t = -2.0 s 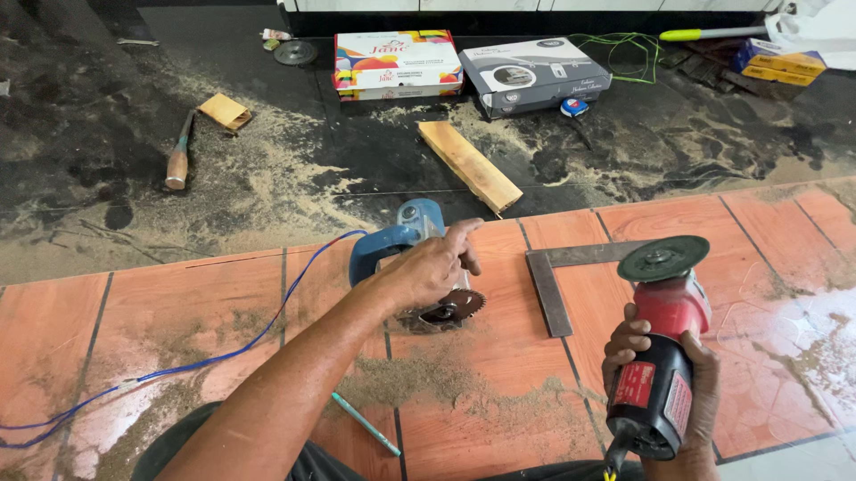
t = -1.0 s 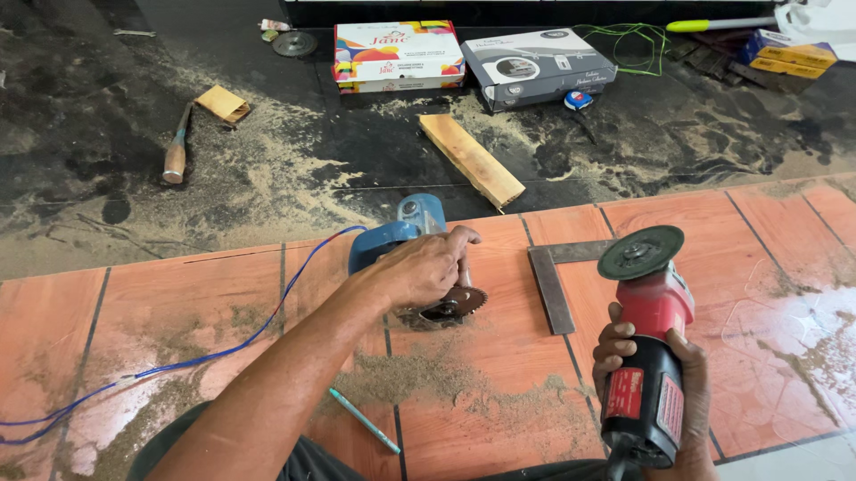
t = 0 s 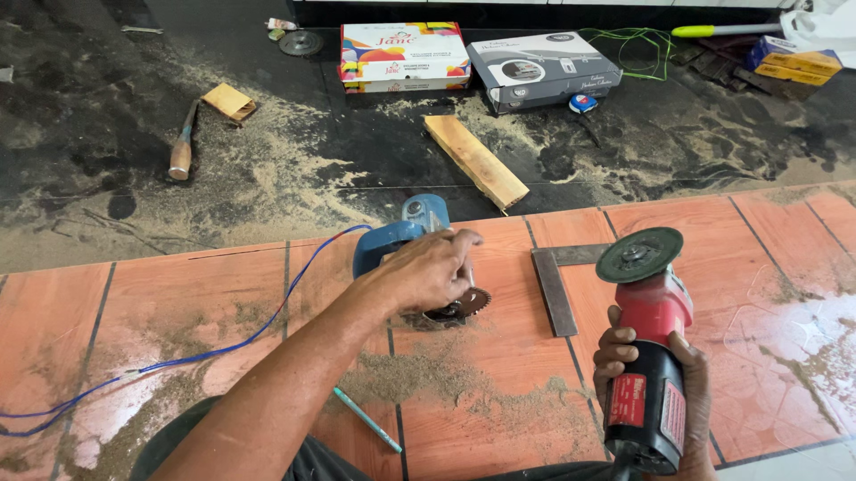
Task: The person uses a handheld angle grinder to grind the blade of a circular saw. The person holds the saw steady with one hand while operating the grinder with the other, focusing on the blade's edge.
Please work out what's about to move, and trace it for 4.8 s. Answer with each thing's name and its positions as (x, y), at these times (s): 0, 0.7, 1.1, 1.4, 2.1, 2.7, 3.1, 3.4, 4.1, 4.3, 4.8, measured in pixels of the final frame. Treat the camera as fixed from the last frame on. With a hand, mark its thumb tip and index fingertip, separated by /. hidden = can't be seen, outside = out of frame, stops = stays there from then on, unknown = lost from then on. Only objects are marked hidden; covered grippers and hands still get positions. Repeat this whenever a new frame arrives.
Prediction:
red and black angle grinder: (650, 343) (642, 342) (640, 344) (651, 336) (648, 336) (646, 340) (658, 344) (656, 338) (637, 345) (631, 348) (649, 353)
left hand: (458, 287)/(470, 244) (462, 282)/(473, 248) (458, 257)/(462, 213) (465, 260)/(459, 236) outside/(592, 433) (634, 467)/(567, 396) (652, 475)/(577, 394) outside/(592, 410) (447, 325)/(411, 275) (452, 316)/(420, 276) (449, 307)/(419, 278)
right hand: (679, 334)/(615, 310) (668, 333)/(604, 311) (695, 322)/(603, 306) (686, 324)/(621, 300) (673, 323)/(636, 312) (656, 325)/(630, 320) (670, 325)/(638, 324) (669, 322)/(639, 322) (653, 333)/(611, 315) (645, 337)/(603, 317) (648, 341)/(614, 338)

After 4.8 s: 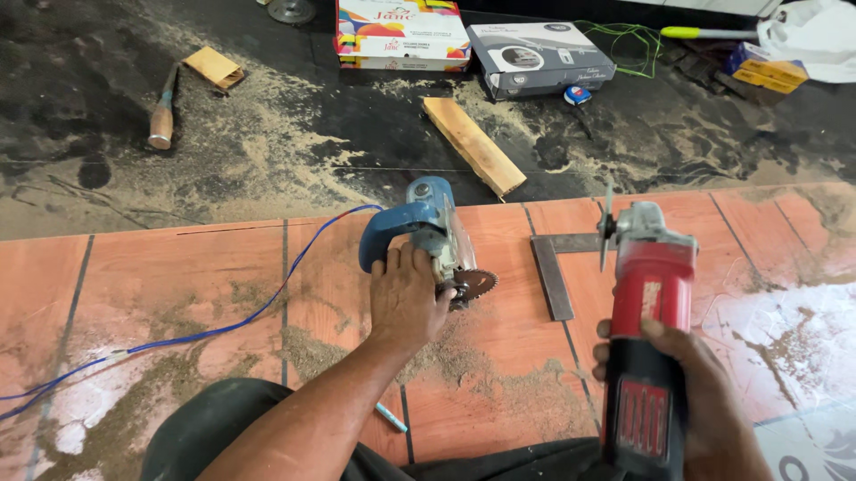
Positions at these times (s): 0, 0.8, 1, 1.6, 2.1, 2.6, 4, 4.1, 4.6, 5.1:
red and black angle grinder: (649, 334) (558, 349) (554, 347) (549, 347) (550, 348) (546, 348) (551, 350) (550, 350) (551, 350) (561, 347)
left hand: (453, 289)/(424, 259) (456, 286)/(415, 258) (456, 286)/(412, 255) (455, 285)/(412, 254) (454, 285)/(412, 255) (454, 285)/(413, 255) (451, 269)/(407, 246) (451, 268)/(408, 247) (451, 268)/(408, 246) (458, 268)/(412, 251)
right hand: (651, 323)/(614, 321) (529, 344)/(547, 344) (527, 341)/(540, 342) (522, 340)/(533, 341) (527, 343)/(532, 342) (526, 342)/(530, 341) (528, 346)/(536, 343) (529, 345)/(534, 343) (530, 346)/(533, 344) (542, 341)/(543, 343)

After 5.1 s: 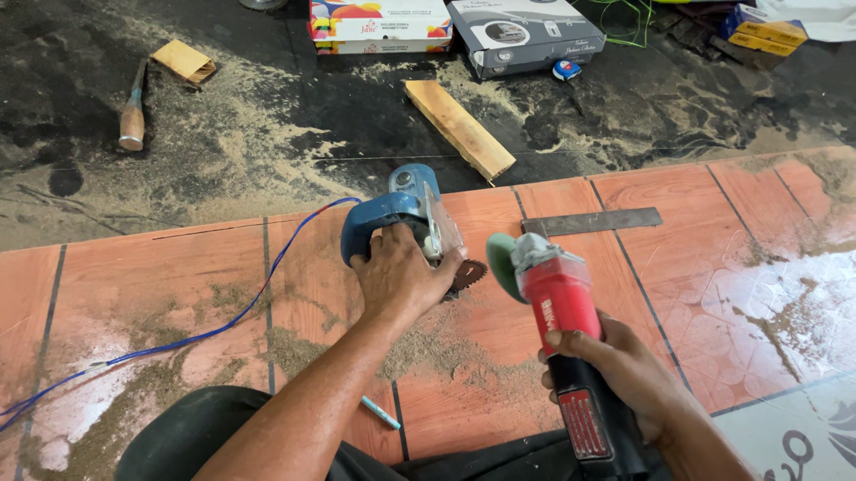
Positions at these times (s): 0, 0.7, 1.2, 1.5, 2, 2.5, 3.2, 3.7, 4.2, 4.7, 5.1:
right hand: (551, 330)/(550, 330) (540, 337)/(545, 330) (532, 335)/(542, 334) (535, 333)/(546, 332) (528, 335)/(541, 332) (527, 337)/(535, 332) (531, 336)/(537, 330) (537, 335)/(547, 334) (526, 339)/(542, 336) (532, 340)/(539, 334) (541, 335)/(545, 331)

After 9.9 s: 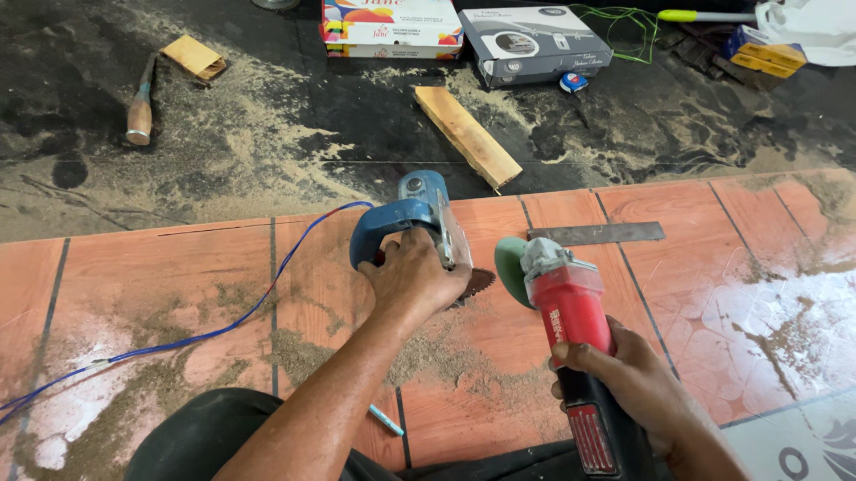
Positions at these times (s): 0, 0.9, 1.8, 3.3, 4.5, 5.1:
red and black angle grinder: (579, 346) (560, 349) (575, 345) (560, 347) (554, 345) (575, 343)
right hand: (558, 342)/(563, 340) (538, 347)/(544, 344) (552, 339)/(561, 338) (535, 345)/(544, 342) (527, 349)/(541, 342) (552, 342)/(562, 343)

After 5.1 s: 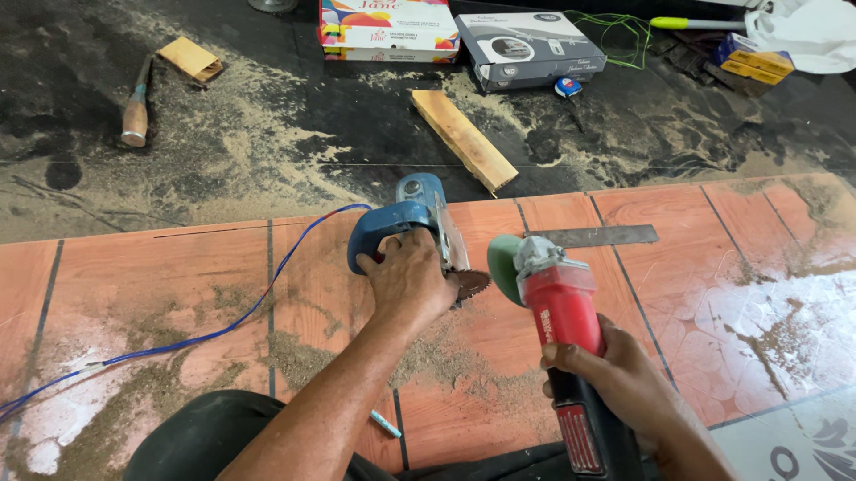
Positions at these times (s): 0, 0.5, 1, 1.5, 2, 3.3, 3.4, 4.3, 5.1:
red and black angle grinder: (570, 345) (558, 348) (553, 348) (552, 348) (579, 347) (550, 347) (549, 347) (549, 347) (559, 347)
left hand: (466, 283)/(420, 247) (450, 283)/(423, 245) (450, 283)/(422, 244) (446, 283)/(421, 245) (469, 279)/(420, 243) (475, 287)/(427, 249) (474, 287)/(429, 251) (451, 286)/(426, 251) (452, 284)/(426, 249)
right hand: (548, 344)/(557, 344) (535, 348)/(544, 346) (530, 348)/(539, 347) (528, 350)/(542, 348) (557, 347)/(565, 347) (524, 349)/(539, 343) (523, 350)/(541, 345) (521, 350)/(537, 343) (538, 350)/(546, 344)

